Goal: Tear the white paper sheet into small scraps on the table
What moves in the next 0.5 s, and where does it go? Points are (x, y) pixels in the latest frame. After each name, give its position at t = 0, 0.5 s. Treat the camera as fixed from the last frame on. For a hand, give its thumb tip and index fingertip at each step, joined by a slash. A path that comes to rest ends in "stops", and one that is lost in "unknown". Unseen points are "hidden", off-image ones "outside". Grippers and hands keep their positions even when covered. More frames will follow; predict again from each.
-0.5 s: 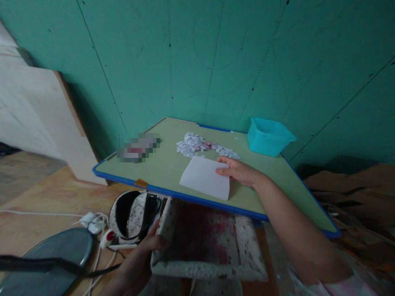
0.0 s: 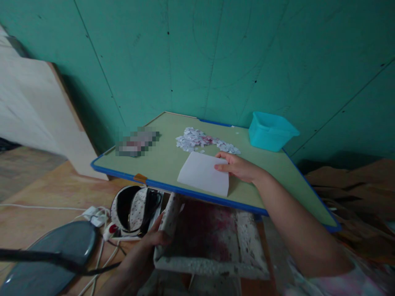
white paper sheet: (204, 173) (224, 138)
right hand: (215, 168)/(216, 163) (235, 141)/(238, 137)

